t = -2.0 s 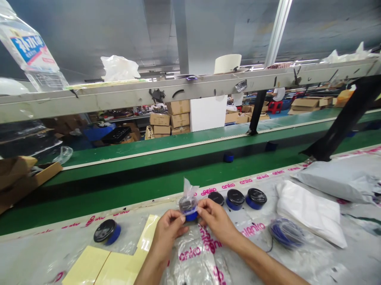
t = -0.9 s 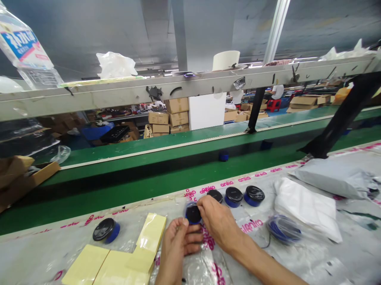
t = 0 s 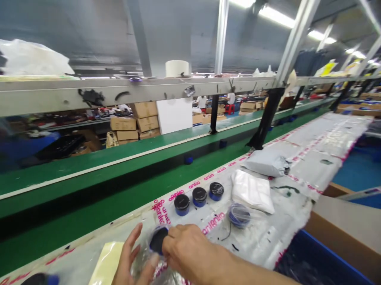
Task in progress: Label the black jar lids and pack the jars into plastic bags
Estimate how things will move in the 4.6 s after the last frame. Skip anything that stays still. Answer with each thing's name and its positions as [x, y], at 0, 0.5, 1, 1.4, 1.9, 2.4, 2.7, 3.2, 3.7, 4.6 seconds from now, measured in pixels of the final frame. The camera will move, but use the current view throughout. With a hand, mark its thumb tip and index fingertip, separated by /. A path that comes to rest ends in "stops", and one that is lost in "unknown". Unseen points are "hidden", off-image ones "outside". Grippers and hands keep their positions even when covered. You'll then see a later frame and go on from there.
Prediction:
blue jar with black lid in clear bag: [159, 240] [195, 235] [230, 231] [227, 228] [230, 232] stops
clear plastic bag: hidden hidden hidden hidden [230, 195] [188, 221] [178, 213] [170, 200] [174, 189] [181, 194]
right hand: [170, 256]/[169, 254] [237, 212]/[235, 213] [251, 196]/[247, 198] [250, 188]/[253, 192] [227, 194]/[229, 193] [183, 216]/[189, 210] [179, 213]/[184, 209] [184, 191]/[182, 196] [186, 186]/[184, 187] [191, 208]/[194, 208]

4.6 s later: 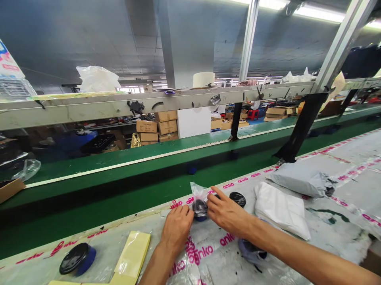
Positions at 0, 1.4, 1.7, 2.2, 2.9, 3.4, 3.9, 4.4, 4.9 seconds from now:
blue jar with black lid: [200, 210] [191, 196] [193, 205] [186, 210] [187, 209] [214, 225] stops
clear plastic bag: [199, 198] [190, 195] [192, 204] [186, 203] [188, 207] [217, 224] [218, 224] [215, 224] [215, 224]
left hand: [187, 216]/[192, 218] [191, 204]/[188, 210] [183, 194]/[180, 202] [175, 202]/[176, 212] [191, 206]/[190, 201] [213, 220]/[216, 220] [223, 222]/[221, 217] [266, 214]/[263, 209] [292, 221]/[283, 223]
right hand: [209, 213]/[212, 214] [199, 197]/[200, 198] [200, 188]/[201, 190] [189, 218]/[185, 209] [232, 199]/[230, 199] [281, 219]/[278, 219] [283, 210]/[280, 212] [286, 206]/[282, 209] [300, 182]/[299, 189]

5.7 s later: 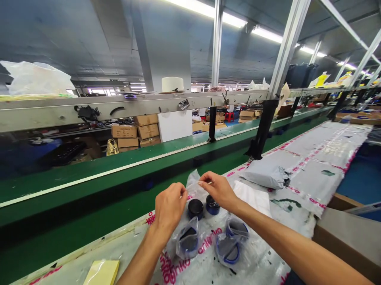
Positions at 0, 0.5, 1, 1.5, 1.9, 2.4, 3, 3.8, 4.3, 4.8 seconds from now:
blue jar with black lid: [195, 209] [195, 209] [196, 206] [196, 205] [197, 206] [190, 197] [187, 197] [183, 206] [190, 203] [193, 203]
clear plastic bag: [194, 185] [194, 191] [197, 196] [196, 198] [196, 201] [186, 194] [186, 197] [180, 204] [192, 202] [195, 204]
left hand: [184, 192]/[186, 195] [186, 201]/[185, 202] [186, 213]/[187, 216] [185, 217]/[187, 217] [189, 219]/[188, 219] [187, 208]/[187, 210] [180, 189]/[177, 197] [177, 191]/[178, 187] [197, 213]/[195, 192] [202, 207]/[199, 192]
right hand: [199, 182]/[200, 184] [200, 197]/[200, 199] [205, 210]/[206, 212] [205, 212]/[207, 215] [205, 211]/[206, 215] [198, 200]/[198, 199] [196, 184]/[195, 185] [186, 213]/[183, 213] [245, 214]/[242, 207] [244, 212]/[242, 214]

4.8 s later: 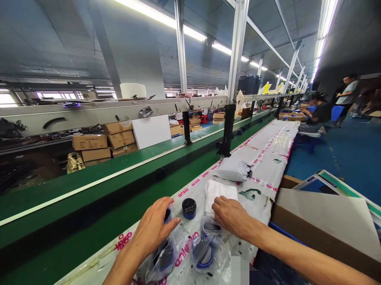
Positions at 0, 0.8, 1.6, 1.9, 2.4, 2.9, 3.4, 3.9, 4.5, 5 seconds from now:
blue jar with black lid: [189, 208] [189, 208] [189, 208] [189, 208] [189, 208] [189, 208] [189, 208] [191, 207] [189, 202] [188, 195]
clear plastic bag: hidden hidden [221, 193] [217, 189] [192, 192] [184, 183] [186, 194] [186, 201] [188, 199] [188, 193]
left hand: [176, 217]/[173, 201] [184, 212]/[183, 201] [224, 218]/[220, 212] [219, 199]/[217, 197] [184, 189]/[182, 193] [183, 190]/[179, 187] [182, 206]/[179, 204] [183, 215]/[182, 213] [186, 212]/[182, 210] [187, 204]/[183, 202]
right hand: [217, 212]/[216, 214] [220, 204]/[216, 199] [225, 188]/[228, 194] [219, 181]/[223, 186] [196, 190]/[199, 189] [194, 184]/[193, 186] [199, 201]/[197, 203] [199, 211]/[202, 214] [199, 210]/[200, 209] [196, 204]/[198, 206]

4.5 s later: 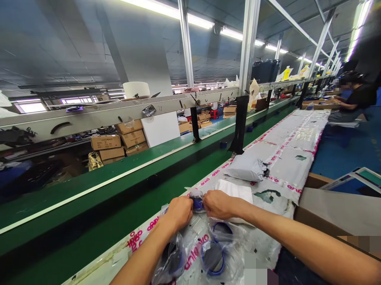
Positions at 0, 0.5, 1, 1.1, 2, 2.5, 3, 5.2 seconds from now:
blue jar with black lid: [198, 203] [197, 196] [193, 189] [194, 191] [192, 211] [197, 224] [197, 224] [206, 217]
blue jar with black lid in clear bag: [223, 232] [223, 232] [223, 232] [223, 232] [223, 232] [220, 231] [214, 230] [221, 222]
clear plastic bag: [196, 199] [196, 193] [193, 187] [194, 188] [190, 208] [197, 224] [197, 224] [206, 216]
left hand: [195, 213]/[190, 210] [196, 204]/[192, 202] [193, 195]/[188, 196] [191, 190]/[186, 192] [185, 193]/[180, 200] [189, 200]/[184, 207] [195, 198]/[192, 206] [211, 219]/[205, 213]
right hand: [209, 211]/[210, 210] [205, 205]/[207, 207] [197, 194]/[203, 196] [200, 187]/[202, 190] [194, 206]/[192, 205] [216, 231]/[214, 224] [207, 221]/[198, 212] [209, 201]/[205, 200]

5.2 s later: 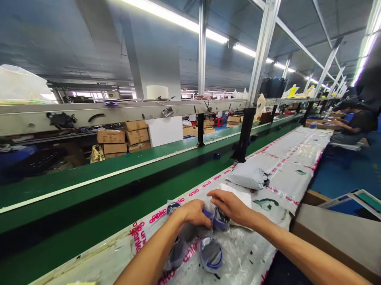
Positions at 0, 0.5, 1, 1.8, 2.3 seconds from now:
blue jar with black lid: [206, 215] [199, 222] [195, 230] [174, 255] [174, 255]
blue jar with black lid in clear bag: [221, 219] [216, 219] [210, 219] [194, 225] [198, 225]
clear plastic bag: [206, 215] [199, 222] [195, 230] [173, 257] [173, 257]
left hand: [211, 216]/[206, 212] [199, 230]/[200, 212] [205, 227]/[198, 215] [184, 216]/[184, 215] [140, 269]/[141, 265]
right hand: [212, 199]/[208, 198] [214, 198]/[213, 201] [210, 228]/[202, 208] [193, 235]/[192, 209] [198, 230]/[189, 215]

